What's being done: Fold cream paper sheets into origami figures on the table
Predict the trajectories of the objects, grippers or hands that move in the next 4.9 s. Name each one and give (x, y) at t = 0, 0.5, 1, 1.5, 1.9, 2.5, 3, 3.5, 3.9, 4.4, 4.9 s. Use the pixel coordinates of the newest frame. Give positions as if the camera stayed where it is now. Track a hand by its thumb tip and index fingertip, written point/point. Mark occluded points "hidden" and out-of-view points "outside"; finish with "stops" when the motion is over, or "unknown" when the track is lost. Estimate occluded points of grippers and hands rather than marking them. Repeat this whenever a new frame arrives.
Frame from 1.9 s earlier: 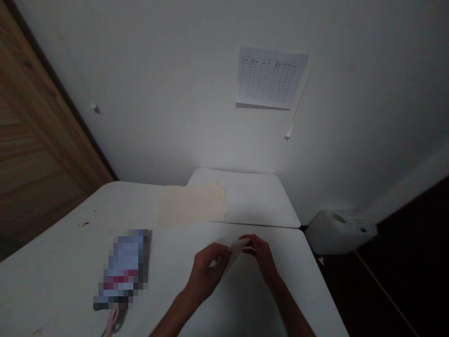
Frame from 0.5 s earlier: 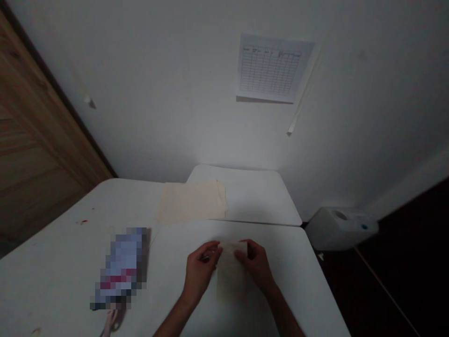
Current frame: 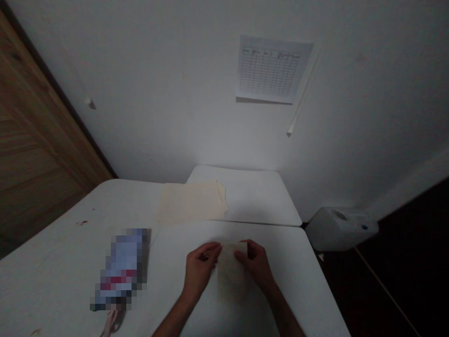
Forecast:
folded cream paper sheet: (232, 271) (232, 275) (231, 279) (230, 280) (228, 280) (230, 274) (228, 269) (229, 266) stops
right hand: (236, 253)/(237, 249) (232, 248)/(232, 249) (229, 250)/(230, 251) (236, 247)/(237, 250) (240, 244)/(240, 249) (241, 244)/(241, 249) (242, 245)/(241, 246) (242, 243)/(241, 243) (242, 244)/(240, 246) (243, 248)/(240, 245) (244, 256)/(240, 244)

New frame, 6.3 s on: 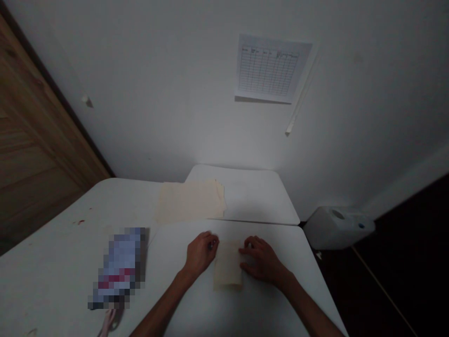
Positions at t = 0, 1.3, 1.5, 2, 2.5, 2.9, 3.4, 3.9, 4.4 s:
left hand: (217, 241)/(218, 244) (216, 242)/(218, 243) (216, 241)/(218, 242) (233, 265)/(239, 250) (232, 266)/(234, 244) (227, 266)/(227, 243) stops
right hand: (243, 267)/(239, 253) (246, 293)/(240, 243) (245, 292)/(240, 241) (246, 292)/(240, 241) (246, 292)/(240, 241) (245, 292)/(238, 240) (242, 289)/(230, 240) (244, 290)/(241, 241) (244, 291)/(240, 264)

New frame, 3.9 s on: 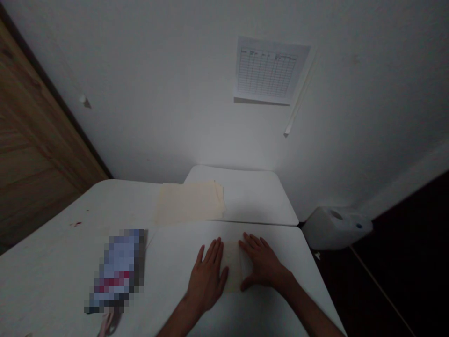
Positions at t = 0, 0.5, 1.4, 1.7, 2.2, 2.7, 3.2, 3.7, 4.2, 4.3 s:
folded cream paper sheet: (229, 267) (230, 267) (229, 266) (233, 264) (228, 265) (227, 268) (226, 268) (229, 236) (222, 257) (223, 258)
left hand: (226, 267)/(225, 244) (227, 267)/(225, 244) (226, 267)/(225, 245) (230, 269)/(236, 248) (220, 268)/(223, 245) (217, 271)/(216, 247) (216, 271)/(214, 250) (199, 252)/(197, 240) (209, 284)/(214, 264) (210, 285)/(217, 267)
right hand: (244, 292)/(240, 242) (243, 293)/(239, 266) (240, 268)/(233, 251) (241, 268)/(233, 250) (239, 268)/(234, 250) (239, 259)/(237, 242) (239, 249)/(234, 239) (242, 244)/(238, 245) (235, 274)/(229, 278) (236, 275)/(229, 279)

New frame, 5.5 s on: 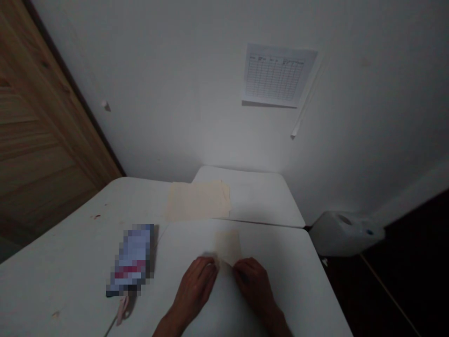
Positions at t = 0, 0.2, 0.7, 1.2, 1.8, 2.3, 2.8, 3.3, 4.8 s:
folded cream paper sheet: (228, 249) (229, 251) (240, 249) (242, 250) (240, 250) (236, 252) (234, 252) (235, 249) (234, 254)
left hand: (215, 274)/(218, 270) (219, 276)/(226, 268) (229, 260)/(229, 252) (232, 262)/(243, 253) (237, 273)/(242, 252) (220, 276)/(225, 258) (220, 276)/(224, 268) (222, 268)/(225, 266) (213, 274)/(224, 273)
right hand: (237, 270)/(233, 273) (239, 266)/(237, 268) (253, 264)/(254, 272) (258, 273)/(257, 284) (249, 261)/(244, 248) (250, 261)/(245, 249) (247, 266)/(243, 261) (243, 278)/(238, 261) (246, 272)/(242, 269)

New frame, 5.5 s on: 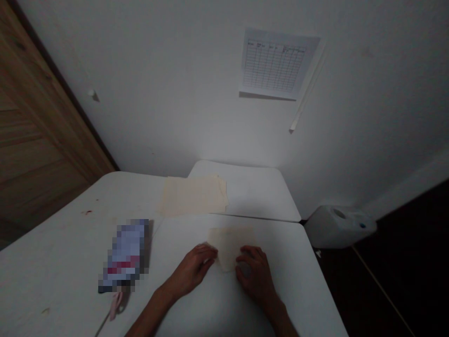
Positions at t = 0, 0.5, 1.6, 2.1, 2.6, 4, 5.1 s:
left hand: (213, 261)/(220, 260) (226, 243)/(226, 245) (230, 240)/(228, 242) (230, 240)/(230, 239) (230, 240)/(231, 241) (235, 263)/(236, 244) (232, 258)/(233, 246)
right hand: (241, 268)/(237, 262) (241, 269)/(237, 253) (241, 270)/(235, 255) (240, 270)/(234, 255) (240, 270)/(235, 256) (248, 270)/(241, 266) (239, 260)/(236, 253)

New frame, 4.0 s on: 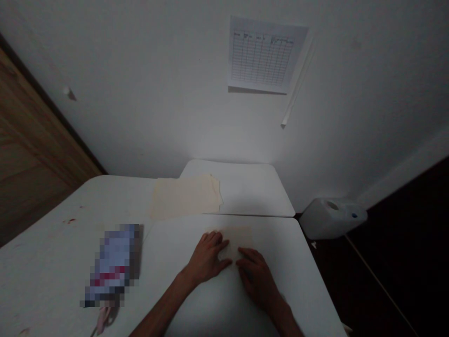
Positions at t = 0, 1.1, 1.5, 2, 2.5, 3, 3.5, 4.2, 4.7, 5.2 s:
left hand: (230, 263)/(231, 244) (227, 258)/(228, 246) (223, 254)/(226, 249) (222, 254)/(227, 250) (220, 258)/(226, 255) (220, 272)/(232, 266) (211, 261)/(221, 254) (199, 249)/(206, 240) (209, 268)/(222, 257) (209, 265)/(221, 255)
right hand: (243, 269)/(236, 265) (234, 259)/(231, 253) (231, 265)/(228, 245) (231, 269)/(228, 240) (231, 273)/(228, 239) stops

